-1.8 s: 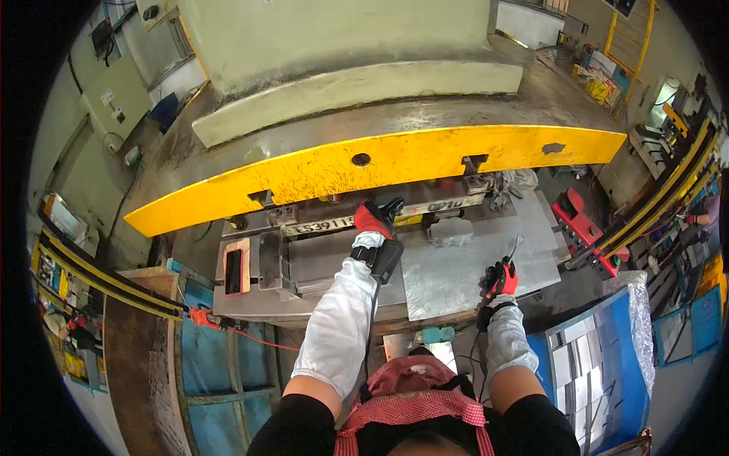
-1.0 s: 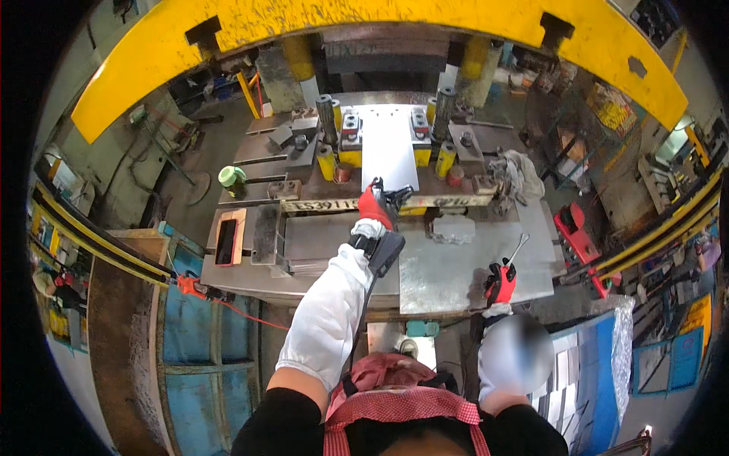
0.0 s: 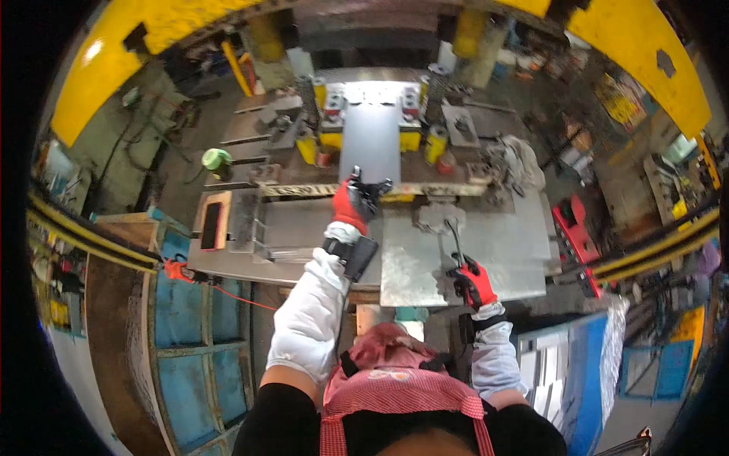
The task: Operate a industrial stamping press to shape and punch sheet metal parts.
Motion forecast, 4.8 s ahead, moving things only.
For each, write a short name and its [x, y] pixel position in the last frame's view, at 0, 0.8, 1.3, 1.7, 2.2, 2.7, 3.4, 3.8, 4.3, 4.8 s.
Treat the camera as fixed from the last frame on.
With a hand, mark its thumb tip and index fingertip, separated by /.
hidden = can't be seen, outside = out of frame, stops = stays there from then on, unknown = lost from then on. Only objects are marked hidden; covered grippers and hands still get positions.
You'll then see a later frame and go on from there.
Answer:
metal pickup tool with round head: [458, 244] [489, 262] [495, 262] [494, 263] [493, 261] [492, 263] [492, 262] [431, 177] [436, 144] [458, 241]
rectangular metal sheet with cutouts: [371, 139] [365, 119] stops
notched flat metal part: hidden hidden hidden hidden hidden hidden [362, 102] [362, 102] [401, 105] [438, 217]
left hand: [350, 169]/[367, 167] [342, 155]/[354, 147] [298, 296]/[292, 276] [300, 295]/[295, 276] [298, 294]/[294, 276] [299, 292]/[294, 277] [298, 294]/[291, 280] [297, 299]/[291, 279] [350, 233]/[338, 211] [373, 164]/[369, 155]
right hand: [458, 269]/[455, 254] [475, 276]/[473, 271] [481, 273]/[482, 268] [480, 272]/[483, 268] [480, 272]/[482, 270] [479, 273]/[481, 271] [477, 273]/[479, 273] [420, 186]/[423, 171] [428, 179]/[430, 155] [460, 271]/[459, 254]

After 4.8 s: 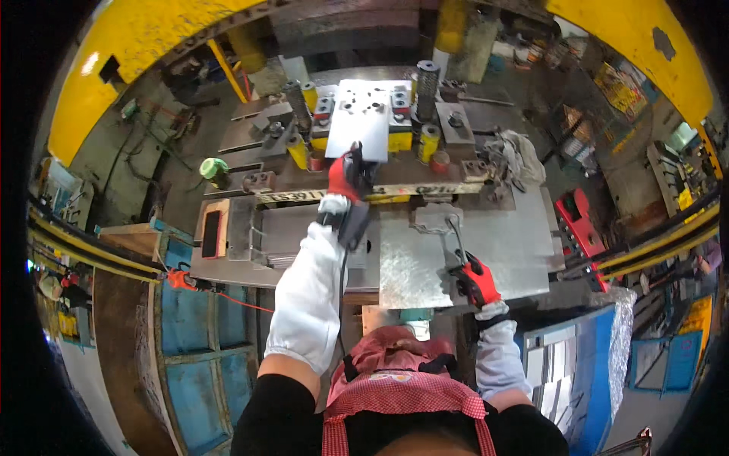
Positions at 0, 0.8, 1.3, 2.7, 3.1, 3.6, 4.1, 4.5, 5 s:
metal pickup tool with round head: [459, 241] [468, 243] [464, 232] [448, 282] [451, 273] [464, 286] [460, 288] stops
rectangular metal sheet with cutouts: [360, 121] [301, 240] [310, 251] [307, 246] [306, 248] [308, 242] [306, 242] [309, 243] [309, 249]
notched flat metal part: [437, 217] [439, 217] [440, 216] [423, 260] [425, 250] [439, 247] [431, 249] stops
left hand: [368, 164]/[364, 155] [259, 275]/[258, 256] [271, 275]/[270, 269] [263, 274]/[272, 269] [261, 278]/[269, 269] [270, 278]/[266, 265] [277, 279]/[273, 270] [278, 282]/[264, 266] [276, 287]/[272, 273]
right hand: [461, 271]/[460, 253] [464, 268]/[466, 251] [454, 252]/[456, 242] [449, 310]/[454, 290] [451, 301]/[453, 281] [455, 326]/[464, 295] [448, 328]/[454, 300] stops

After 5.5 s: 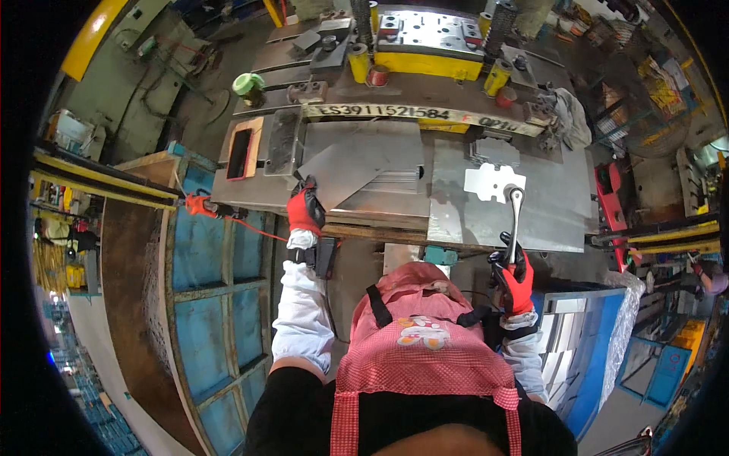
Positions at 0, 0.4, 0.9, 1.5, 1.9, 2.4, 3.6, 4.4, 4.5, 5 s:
metal pickup tool with round head: [515, 228] [511, 225] [485, 230] [489, 242] [516, 214] [513, 179] [473, 250] [480, 265] [479, 261] [474, 263]
notched flat metal part: [494, 182] [488, 183] [449, 196] [469, 202] [498, 177] [492, 153] [445, 213] [452, 223] [452, 219] [439, 231]
left hand: [315, 193]/[313, 179] [303, 184]/[312, 175] [420, 221]/[437, 193] [439, 220]/[445, 214] [434, 191]/[446, 183] [391, 231]/[397, 226] [402, 231]/[408, 220] [430, 232]/[434, 221] [423, 229]/[428, 221] [433, 217]/[445, 208]
right hand: [500, 266]/[507, 239] [497, 265]/[503, 238] [487, 276]/[484, 248] [497, 289]/[503, 253] [512, 253]/[513, 229] [513, 205]/[509, 193] [486, 287]/[488, 257] [489, 303]/[488, 272] [490, 299]/[492, 266] [499, 290]/[500, 261]

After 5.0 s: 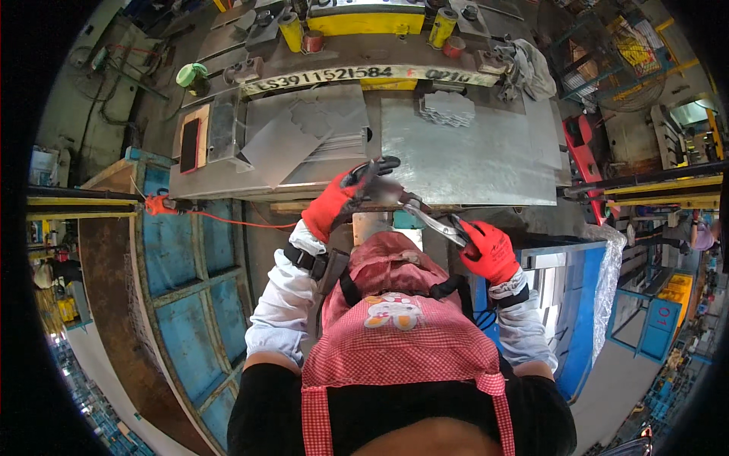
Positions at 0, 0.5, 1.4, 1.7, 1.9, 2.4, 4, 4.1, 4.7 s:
metal pickup tool with round head: [434, 223] [445, 225] [447, 227] [448, 228] [442, 226] [466, 215] [452, 212] [452, 213] [475, 128]
notched flat metal part: [390, 194] [399, 191] [402, 202] [402, 202] [396, 195] [412, 189] [410, 189] [413, 190] [451, 104]
left hand: [379, 179]/[393, 168] [350, 159]/[356, 155] [368, 205]/[375, 187] [367, 211]/[377, 189] [368, 208]/[376, 187] [358, 201]/[369, 179] [392, 174]/[396, 165] [390, 174]/[394, 165] [352, 181]/[363, 180]
right hand: [466, 251]/[462, 219] [470, 263]/[461, 228] [474, 266]/[459, 231] [474, 265]/[460, 231] [470, 254]/[463, 220] [483, 263]/[473, 225] [474, 253]/[467, 220] [473, 253]/[466, 219] [484, 153]/[476, 143]

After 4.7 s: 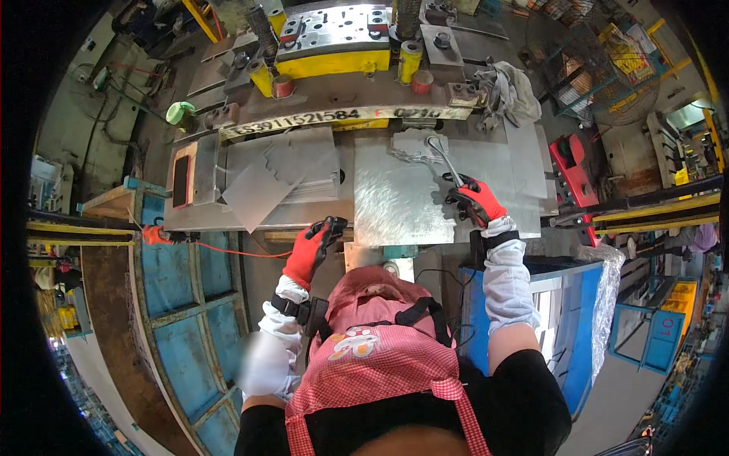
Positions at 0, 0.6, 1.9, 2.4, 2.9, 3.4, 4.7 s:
metal pickup tool with round head: [449, 164] [469, 194] [344, 229] [392, 121] [363, 54] [407, 59] [492, 186]
rectangular metal sheet with cutouts: [272, 180] [272, 180] [293, 229] [348, 122] [328, 56] stops
left hand: [324, 224]/[337, 222] [298, 241]/[300, 232] [250, 196]/[258, 188] [260, 125]/[301, 122] [314, 99]/[339, 99] [322, 94]/[346, 95] [318, 91]/[348, 97]
right hand: [458, 190]/[450, 179] [463, 236]/[466, 210] [394, 262]/[375, 219] [404, 168]/[402, 138] [368, 74]/[364, 75] [397, 95]/[399, 79] [482, 191]/[477, 196]

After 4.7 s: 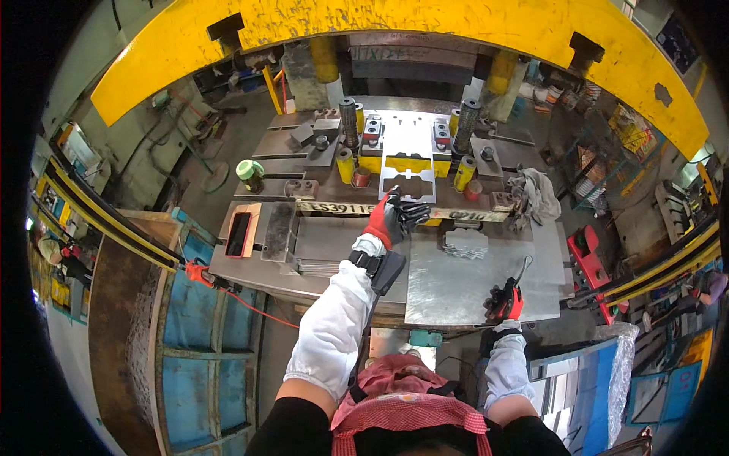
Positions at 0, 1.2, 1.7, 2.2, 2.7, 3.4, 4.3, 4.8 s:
metal pickup tool with round head: [521, 277] [521, 277] [522, 277] [521, 276] [521, 275] [520, 275] [433, 146] [494, 217]
notched flat metal part: hidden hidden hidden hidden hidden hidden [405, 129] [469, 173]
left hand: [395, 188]/[418, 197] [356, 312]/[350, 294] [356, 311]/[348, 295] [394, 225]/[408, 222] [397, 202]/[411, 202] [393, 198]/[407, 198] [393, 195]/[408, 195] [381, 233]/[390, 222]
right hand: [513, 282]/[508, 286] [513, 282]/[507, 285] [514, 281]/[505, 288] [513, 282]/[507, 289] [515, 282]/[508, 288] [512, 282]/[509, 285] [442, 173]/[439, 164] [489, 251]/[490, 229]

